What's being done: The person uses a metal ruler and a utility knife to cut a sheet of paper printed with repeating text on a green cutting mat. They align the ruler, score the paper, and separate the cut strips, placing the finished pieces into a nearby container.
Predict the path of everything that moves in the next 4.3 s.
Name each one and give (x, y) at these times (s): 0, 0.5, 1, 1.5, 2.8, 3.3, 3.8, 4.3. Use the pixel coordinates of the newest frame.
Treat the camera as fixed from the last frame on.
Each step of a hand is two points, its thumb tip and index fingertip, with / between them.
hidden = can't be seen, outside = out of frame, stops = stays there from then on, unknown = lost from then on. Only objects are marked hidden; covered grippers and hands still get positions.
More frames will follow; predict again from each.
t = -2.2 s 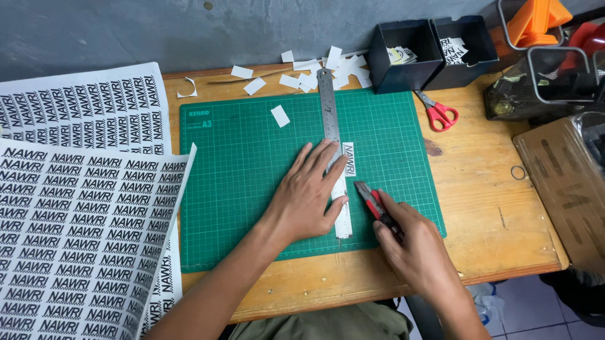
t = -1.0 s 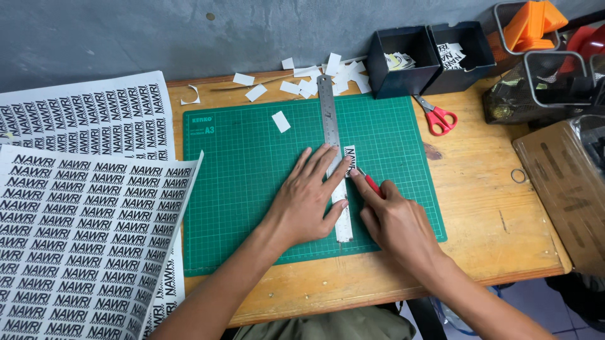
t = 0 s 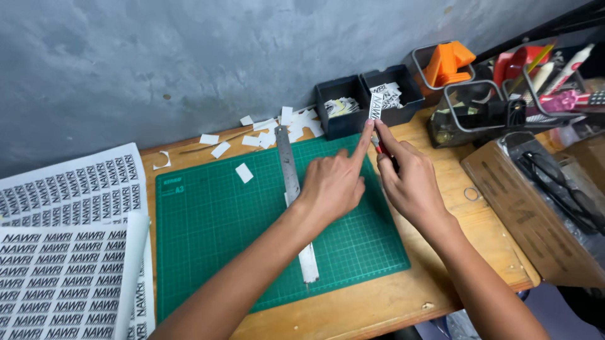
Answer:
red utility knife: (381, 148) (398, 135) (328, 189) (327, 193) stops
metal ruler: (296, 204) (296, 204) (296, 203) (284, 210) (285, 206) stops
small NAWRI paper label: (376, 106) (392, 96) hidden hidden hidden hidden hidden hidden
left hand: (360, 184)/(371, 122) (367, 160)/(378, 103) (305, 216)/(299, 175) (304, 237)/(289, 192) (298, 235)/(284, 189) stops
right hand: (381, 154)/(373, 120) (395, 144)/(400, 104) (330, 207)/(325, 168) stops

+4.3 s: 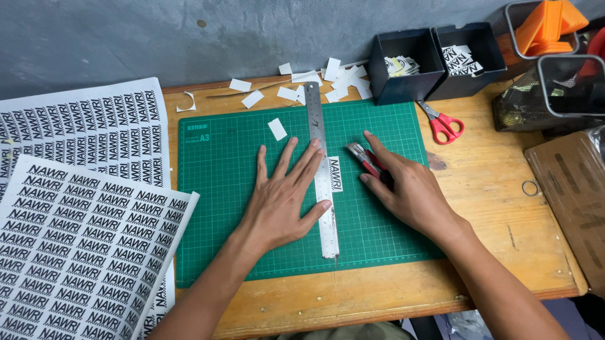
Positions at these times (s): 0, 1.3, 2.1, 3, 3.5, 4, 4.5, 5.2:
red utility knife: (366, 161) (339, 178) (342, 210) (339, 208) (357, 211) (374, 191) (416, 173) (470, 107)
small NAWRI paper label: (335, 174) (335, 174) (335, 174) (335, 174) (335, 174) (355, 164) (393, 133) (468, 68)
left hand: (329, 203)/(323, 151) (328, 204)/(323, 163) (329, 202)/(325, 161) (329, 202)/(324, 161) (328, 202)/(327, 163) (324, 204)/(325, 161) (368, 217)/(391, 161) (414, 131)/(443, 63)
right hand: (364, 179)/(366, 134) (342, 199)/(345, 162) (353, 244)/(347, 196) (346, 238)/(347, 192) (358, 229)/(357, 180) (379, 214)/(360, 181) (412, 193)/(394, 155) (469, 125)/(485, 71)

